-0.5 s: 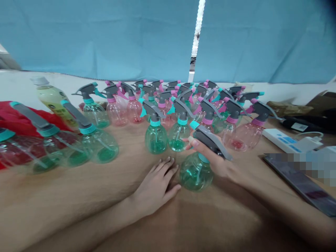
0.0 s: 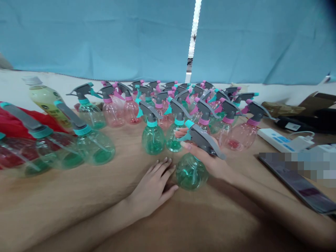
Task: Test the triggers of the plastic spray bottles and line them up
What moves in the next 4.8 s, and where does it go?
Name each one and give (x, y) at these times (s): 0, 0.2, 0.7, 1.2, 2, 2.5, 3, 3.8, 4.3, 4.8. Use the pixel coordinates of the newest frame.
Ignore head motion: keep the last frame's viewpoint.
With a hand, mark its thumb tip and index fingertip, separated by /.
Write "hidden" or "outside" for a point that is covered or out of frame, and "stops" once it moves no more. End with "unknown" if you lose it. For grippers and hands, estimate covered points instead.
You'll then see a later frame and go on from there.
right hand: (183, 147)/(180, 135) (183, 146)/(180, 135) (183, 146)/(180, 136) (184, 146)/(181, 136) (185, 143)/(186, 151) (184, 146)/(180, 139) (184, 146)/(180, 135) (184, 147)/(180, 136) (184, 146)/(180, 138) (186, 143)/(187, 147)

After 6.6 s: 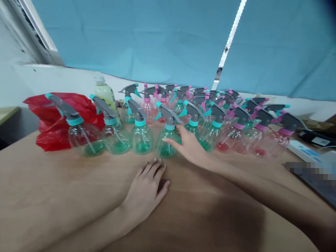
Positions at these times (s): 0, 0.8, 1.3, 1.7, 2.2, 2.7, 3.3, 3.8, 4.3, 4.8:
green spray bottle with grey and teal trigger: (169, 135) (165, 128) stops
green spray bottle with grey and teal trigger: (193, 128) (193, 128) (189, 129) (189, 132) (216, 166) (250, 169) (245, 155) stops
left hand: (167, 180)/(166, 166) (167, 181)/(167, 167) (184, 178)/(185, 164) (182, 165)/(182, 154) (220, 187)/(209, 153) (253, 198)/(239, 157) (212, 181)/(212, 157) (211, 179)/(212, 157) (212, 179)/(211, 159) (213, 180)/(210, 161)
right hand: (166, 140)/(170, 129) (180, 138)/(181, 130) (187, 129)/(194, 122) (182, 132)/(194, 128) (219, 169)/(218, 156) (254, 155)/(241, 142) (238, 138)/(231, 137) (240, 135)/(233, 143) (237, 138)/(229, 135) (233, 140)/(223, 132)

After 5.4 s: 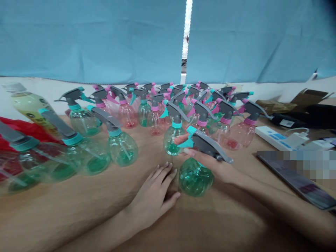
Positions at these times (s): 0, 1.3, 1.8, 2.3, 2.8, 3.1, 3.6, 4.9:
right hand: (186, 152)/(178, 139) (186, 151)/(179, 144) (187, 148)/(187, 154) (189, 150)/(182, 146) stops

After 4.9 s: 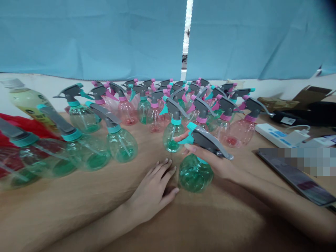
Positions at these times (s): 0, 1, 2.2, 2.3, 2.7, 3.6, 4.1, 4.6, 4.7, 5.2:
right hand: (187, 148)/(179, 141) (189, 147)/(182, 143) (189, 147)/(181, 142) (189, 147)/(181, 142) (188, 147)/(182, 142) (190, 147)/(185, 145) (188, 149)/(179, 135) (184, 153)/(177, 138) (185, 153)/(178, 137) (183, 159)/(178, 135)

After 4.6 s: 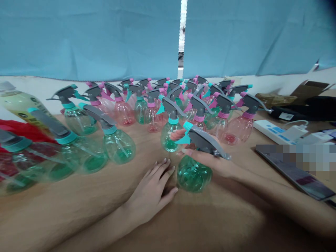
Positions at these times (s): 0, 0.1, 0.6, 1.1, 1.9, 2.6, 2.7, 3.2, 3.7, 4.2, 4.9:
green spray bottle with grey and teal trigger: (197, 162) (197, 162) (197, 162) (197, 162) (198, 162) (197, 164) (194, 163) (153, 151) (145, 138) (145, 134) (145, 134)
left hand: (176, 189)/(174, 168) (176, 189)/(174, 168) (176, 189)/(174, 169) (176, 189)/(175, 169) (176, 188)/(174, 168) (175, 186)/(173, 168) (173, 187)/(171, 169) (145, 203)/(145, 181) stops
right hand: (181, 153)/(174, 137) (182, 153)/(174, 136) (180, 160)/(175, 135) (182, 156)/(177, 140) (180, 154)/(177, 139) (198, 177)/(200, 147) (195, 176)/(196, 148) (148, 158)/(155, 139) (140, 142)/(145, 124) (149, 145)/(151, 126) (168, 137)/(178, 118)

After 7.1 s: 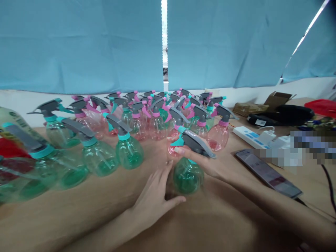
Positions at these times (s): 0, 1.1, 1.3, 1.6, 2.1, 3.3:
green spray bottle with grey and teal trigger: (190, 165) (186, 158) stops
left hand: (184, 198)/(174, 162) (173, 200)/(168, 169) (173, 199)/(169, 170) (173, 198)/(170, 172) stops
right hand: (176, 149)/(180, 149) (175, 144)/(177, 143) (175, 144)/(174, 141) (175, 145)/(172, 141) (176, 145)/(174, 140) (174, 144)/(182, 146)

